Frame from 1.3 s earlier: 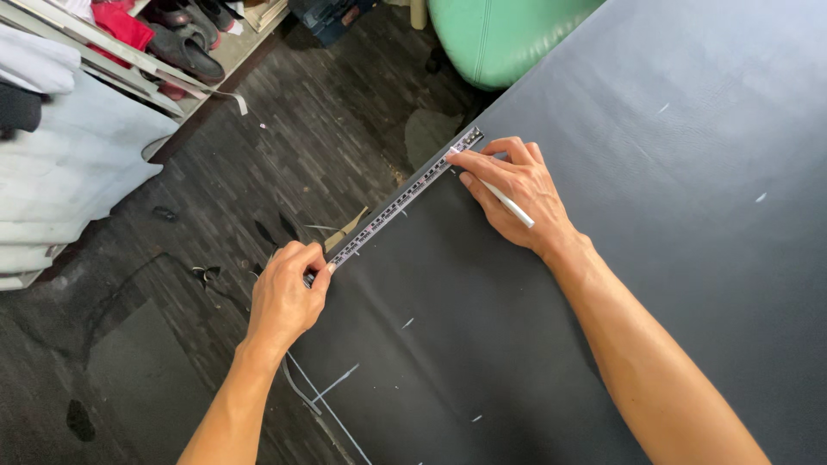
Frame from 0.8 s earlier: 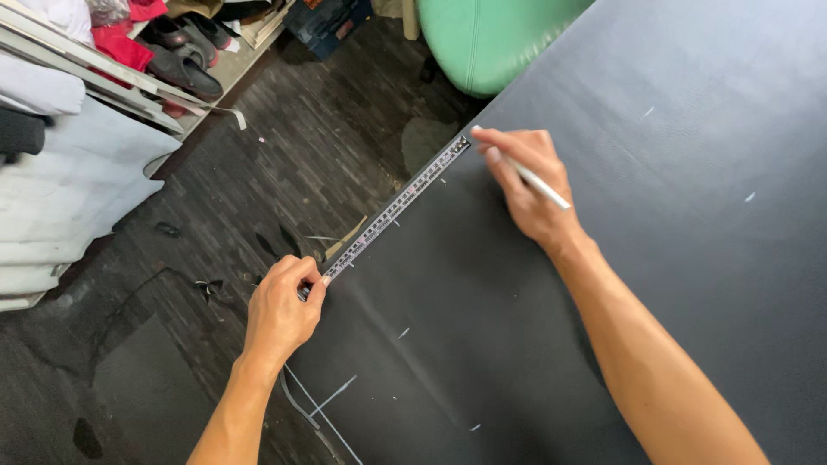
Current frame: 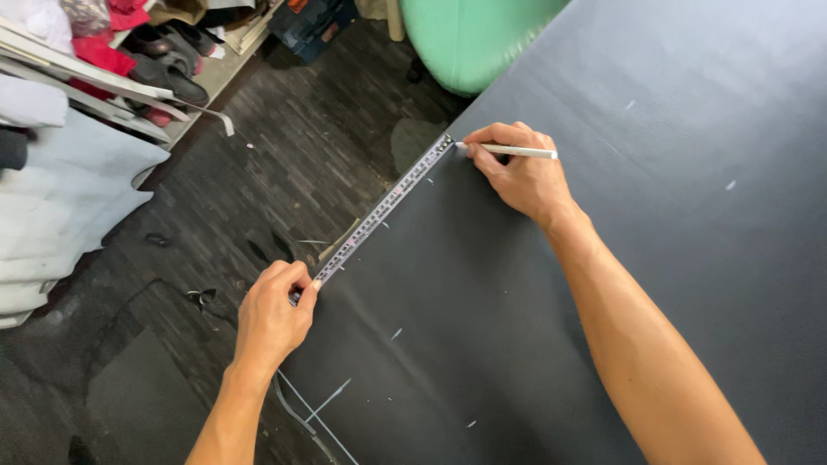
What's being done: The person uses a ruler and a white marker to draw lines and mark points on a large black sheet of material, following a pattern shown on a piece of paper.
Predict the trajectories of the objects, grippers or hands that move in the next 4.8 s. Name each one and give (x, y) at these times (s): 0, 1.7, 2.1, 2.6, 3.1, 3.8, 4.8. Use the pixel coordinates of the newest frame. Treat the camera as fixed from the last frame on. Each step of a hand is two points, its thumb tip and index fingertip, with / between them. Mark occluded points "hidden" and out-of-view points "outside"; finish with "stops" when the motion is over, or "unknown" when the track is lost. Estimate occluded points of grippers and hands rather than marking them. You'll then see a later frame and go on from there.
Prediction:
black tape measure: (376, 218) (507, 331) outside outside outside outside outside
white marker pen: (508, 150) outside outside outside outside outside outside
left hand: (317, 285)/(304, 292) (444, 385)/(431, 390) outside outside outside outside outside
right hand: (474, 152)/(472, 145) outside outside outside outside outside outside

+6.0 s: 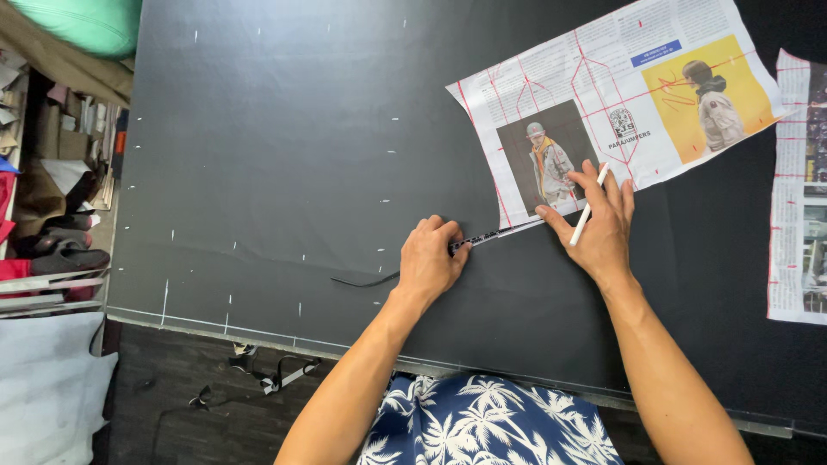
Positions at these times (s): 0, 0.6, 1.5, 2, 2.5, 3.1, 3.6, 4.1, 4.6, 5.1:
black tape measure: (483, 238) (483, 238) (482, 239) (482, 238) (482, 238) (481, 238) (481, 237) (481, 237) (478, 237) (479, 221)
newspaper pattern piece with yellow jacket ad: (615, 112) (616, 113) (606, 113) (607, 113) (608, 113) (607, 112) (606, 113) (606, 112) (603, 112) (599, 100)
left hand: (466, 246)/(456, 241) (457, 246)/(457, 243) (457, 245)/(459, 242) (457, 247)/(459, 243) (460, 246)/(457, 244) (459, 245)/(458, 243) (457, 244)/(457, 244) (459, 244)/(456, 243) (455, 247)/(455, 243) (445, 234)/(448, 233)

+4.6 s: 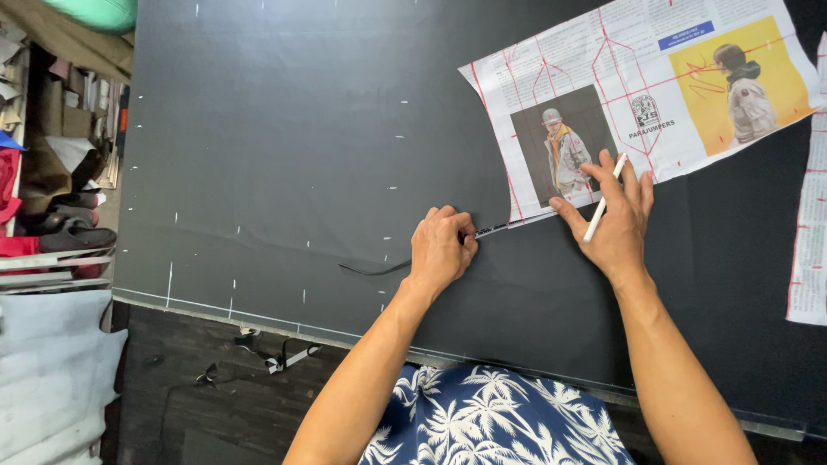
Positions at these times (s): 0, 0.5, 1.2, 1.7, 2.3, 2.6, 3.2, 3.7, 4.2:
black tape measure: (494, 229) (495, 213) (411, 72) stops
white marker pen: (605, 198) (613, 199) (573, 60) (504, 41) (443, 61) (437, 75) outside outside outside
newspaper pattern piece with yellow jacket ad: (637, 99) (633, 87) (608, 52) stops
left hand: (468, 238)/(469, 234) (459, 225)/(462, 224) (400, 111)/(397, 114) stops
right hand: (550, 205)/(583, 167) (566, 198)/(593, 163) (534, 67)/(537, 40) (476, 29)/(467, 27) (417, 57)/(407, 55) (412, 72)/(401, 70) outside (416, 9)/(416, 6) (413, 13)/(415, 12)

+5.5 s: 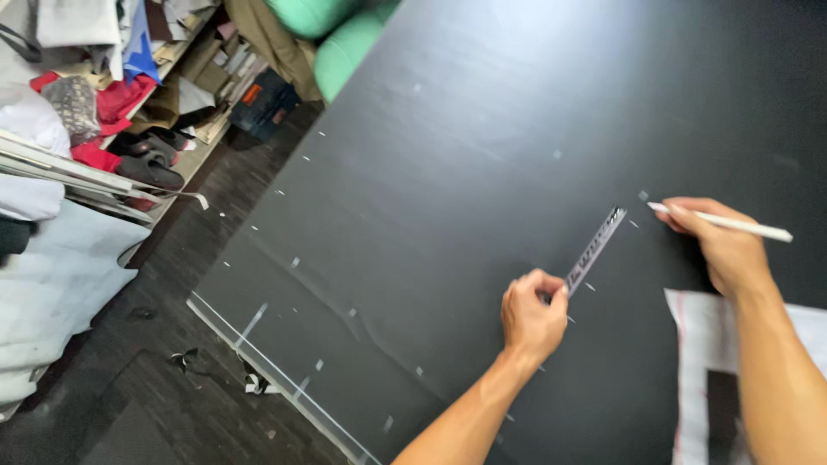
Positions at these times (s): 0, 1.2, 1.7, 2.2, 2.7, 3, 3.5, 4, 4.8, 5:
black tape measure: (592, 254) (342, 119) (342, 119) (342, 117) (343, 119) (342, 120) (342, 120) (342, 120) (336, 120) (334, 119)
white marker pen: (721, 221) (412, 85) (392, 79) (392, 80) (390, 81) (390, 79) (392, 83) (392, 82) (384, 78) (456, 167)
left hand: (563, 288)/(559, 289) (321, 147)/(320, 146) (324, 147)/(319, 146) (325, 146)/(319, 147) (325, 148)/(319, 148) (323, 150)/(319, 149) (324, 148)/(319, 149) (325, 146)/(320, 147) (321, 142)/(317, 141) (322, 136)/(319, 134)
right hand: (669, 202)/(662, 194) (384, 93)/(384, 91) (367, 87)/(369, 86) (368, 88)/(368, 86) (366, 89)/(367, 88) (367, 90)/(367, 89) (370, 92)/(368, 91) (372, 91)/(370, 91) (358, 79)/(360, 78) (430, 155)/(419, 154)

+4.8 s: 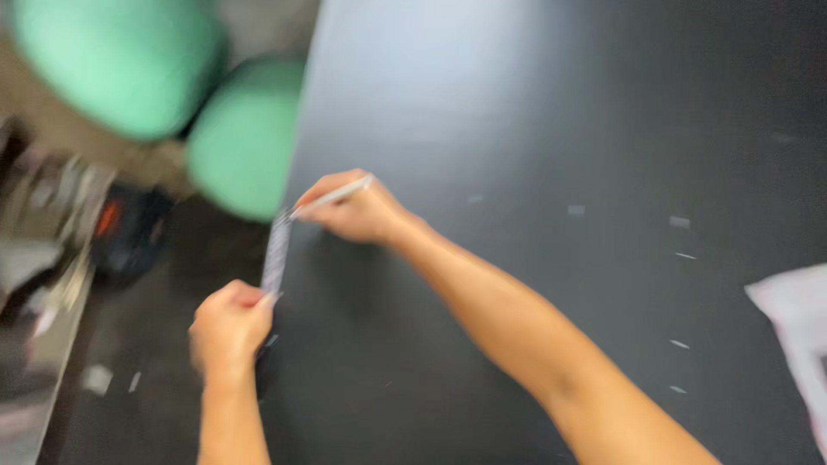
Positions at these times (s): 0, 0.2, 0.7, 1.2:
black tape measure: (275, 258) (271, 257) (409, 274) hidden
white marker pen: (332, 196) (498, 291) outside outside
newspaper pattern piece with yellow jacket ad: (801, 336) (801, 336) (801, 336) (793, 311)
left hand: (269, 297)/(262, 296) (267, 288)/(259, 285) (467, 317)/(440, 298) (823, 437)/outside
right hand: (299, 212)/(298, 208) (463, 293)/(441, 290) outside outside

